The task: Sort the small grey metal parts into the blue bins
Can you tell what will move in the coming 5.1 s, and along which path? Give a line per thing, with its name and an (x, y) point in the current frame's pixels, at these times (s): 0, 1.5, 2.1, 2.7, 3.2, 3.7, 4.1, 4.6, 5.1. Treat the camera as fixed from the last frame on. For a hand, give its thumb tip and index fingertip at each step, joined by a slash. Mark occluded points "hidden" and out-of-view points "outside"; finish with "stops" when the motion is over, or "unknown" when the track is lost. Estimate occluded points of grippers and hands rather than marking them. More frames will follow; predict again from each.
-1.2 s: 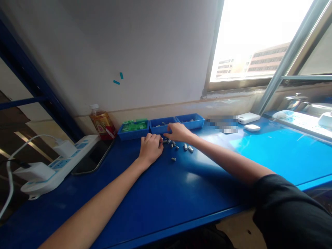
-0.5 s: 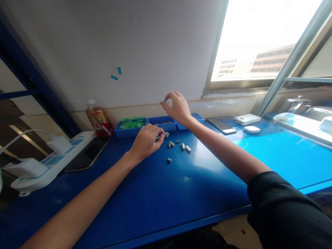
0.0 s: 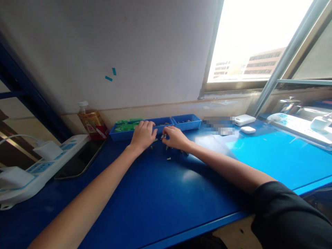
grey metal cylinder: hidden (183, 150) (172, 102) hidden hidden hidden hidden hidden hidden
grey metal cylinder: (184, 152) (184, 152) (184, 152) (184, 152) (184, 152) (163, 122) hidden hidden hidden
left hand: (156, 129)/(155, 126) (164, 149)/(169, 145) (163, 149)/(170, 144) (163, 149)/(168, 146) (160, 147)/(162, 141) (169, 145)/(165, 133) (165, 146)/(166, 137) (138, 136)/(141, 133) (160, 151)/(160, 152)
right hand: (164, 135)/(163, 133) (181, 155)/(177, 151) (166, 109)/(169, 109) (169, 141)/(163, 138) (169, 129)/(169, 124) (168, 124)/(163, 124) (167, 162)/(165, 133) (152, 168)/(149, 164) (169, 133)/(169, 129)

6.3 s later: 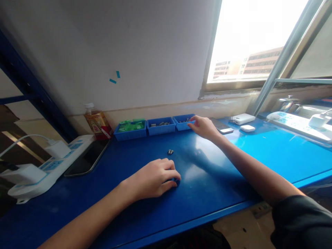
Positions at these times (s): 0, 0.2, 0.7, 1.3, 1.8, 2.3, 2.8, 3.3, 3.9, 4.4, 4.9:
blue plastic bin: (161, 126) (161, 126) (161, 126) (161, 126) (161, 126) (161, 126) (161, 126) (161, 126) (161, 126) (160, 125) (168, 140)
blue plastic bin: (186, 122) (186, 122) (186, 122) (186, 122) (186, 122) (186, 122) (186, 122) (186, 122) (186, 122) (189, 124) (193, 126)
small grey screw: hidden hidden hidden (169, 158) (184, 109) hidden hidden hidden hidden hidden hidden
small grey screw: hidden hidden hidden hidden (175, 157) (175, 156) (185, 107) hidden hidden hidden hidden
small grey screw: hidden hidden hidden hidden hidden hidden (169, 147) (165, 150) (190, 106) hidden hidden
left hand: (175, 181)/(179, 179) (170, 170)/(170, 174) (157, 155)/(159, 156) (166, 159)/(166, 159) (172, 167)/(174, 161) (165, 159)/(165, 159) (166, 159)/(168, 153) (165, 159)/(166, 154) (165, 159)/(167, 153) (175, 133)/(170, 123) (162, 148)/(160, 142)
right hand: (188, 123)/(189, 121) (180, 142)/(179, 138) (168, 158)/(166, 159) (174, 156)/(171, 150) (187, 118)/(187, 114) (176, 159)/(175, 158) (185, 115)/(182, 113) (167, 152)/(165, 153) (190, 113)/(191, 107) (189, 122)/(192, 125) (193, 134)/(195, 130)

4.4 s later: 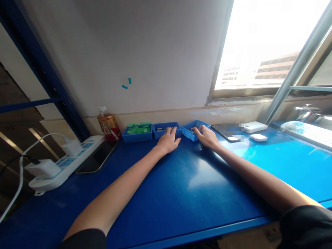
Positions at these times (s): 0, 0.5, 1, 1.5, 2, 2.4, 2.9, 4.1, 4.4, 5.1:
blue plastic bin: (167, 130) (174, 145) (168, 144) (165, 142) (166, 143) (166, 142) (169, 142) (159, 140) (159, 140) (161, 145)
blue plastic bin: (196, 130) (199, 132) (196, 138) (198, 138) (201, 141) (207, 140) (202, 141) (201, 142) (202, 141) (199, 141)
left hand: (180, 138)/(176, 128) (167, 153)/(166, 147) (162, 153)/(159, 153) (155, 147)/(158, 145) (157, 149)/(158, 145) (158, 149)/(157, 139) (159, 148)/(163, 146) (149, 146)/(152, 142) (145, 143)/(148, 139) (160, 156)/(163, 143)
right hand: (195, 128)/(199, 131) (199, 140)/(201, 136) (204, 138)/(203, 137) (208, 133)/(204, 131) (203, 133)/(205, 135) (207, 129)/(211, 126) (199, 142)/(199, 132) (198, 141)/(200, 127) (198, 141)/(201, 126) (197, 142)/(199, 132)

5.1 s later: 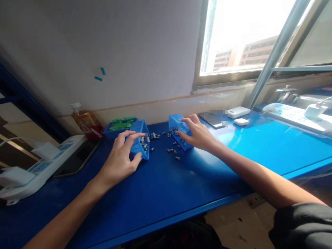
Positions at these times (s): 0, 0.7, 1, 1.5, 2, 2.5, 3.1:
blue plastic bin: (140, 140) (139, 140) (139, 138) (131, 137) (141, 118) (132, 110) (151, 119)
blue plastic bin: (180, 131) (179, 130) (177, 129) (173, 126) (185, 116) (171, 121) (182, 118)
left hand: (140, 150)/(143, 137) (147, 152)/(145, 135) (146, 154)/(150, 139) (131, 145)/(136, 134) (135, 111)/(138, 108) (117, 108)/(117, 103) (140, 112)/(140, 109)
right hand: (179, 132)/(181, 122) (182, 127)/(185, 125) (180, 128)/(183, 125) (178, 134)/(177, 127) (190, 114)/(189, 110) (183, 119)/(177, 116) (194, 110)/(191, 107)

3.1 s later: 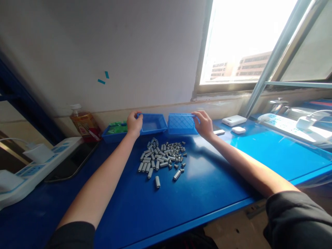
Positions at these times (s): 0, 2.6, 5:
bunch of green plastic bags: (117, 128) (128, 126) (158, 150)
left hand: (141, 116)/(141, 113) (129, 133)/(128, 128) unknown
right hand: (195, 117)/(192, 114) (170, 140)/(170, 132) (168, 150)/(166, 144)

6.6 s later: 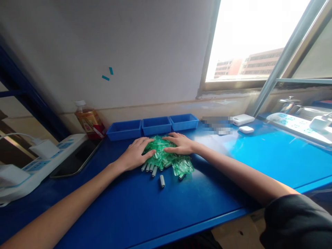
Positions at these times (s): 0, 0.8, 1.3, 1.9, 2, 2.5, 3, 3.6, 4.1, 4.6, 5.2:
bunch of green plastic bags: (162, 154) (167, 159) stops
green plastic bag: hidden hidden hidden (160, 139) (159, 143) (155, 135) (150, 138) (136, 146) (136, 141) (123, 131) (123, 131)
left hand: (154, 152)/(154, 141) (146, 145)/(154, 140) (151, 152)/(160, 148) (152, 155)/(161, 146) (153, 159)/(164, 149) (152, 146)/(156, 146) (145, 136)/(143, 133) (138, 148)/(134, 139) (131, 136)/(131, 137) (157, 159)/(159, 157) (156, 151)/(157, 148)
right hand: (163, 151)/(162, 138) (173, 132)/(172, 128) (178, 124)/(176, 122) (167, 128)/(165, 138) (160, 134)/(159, 142) (165, 140)/(157, 136) (164, 146)/(158, 148) (159, 152)/(159, 149) (158, 153)/(159, 152) (160, 142)/(162, 149) (160, 143)/(161, 147)

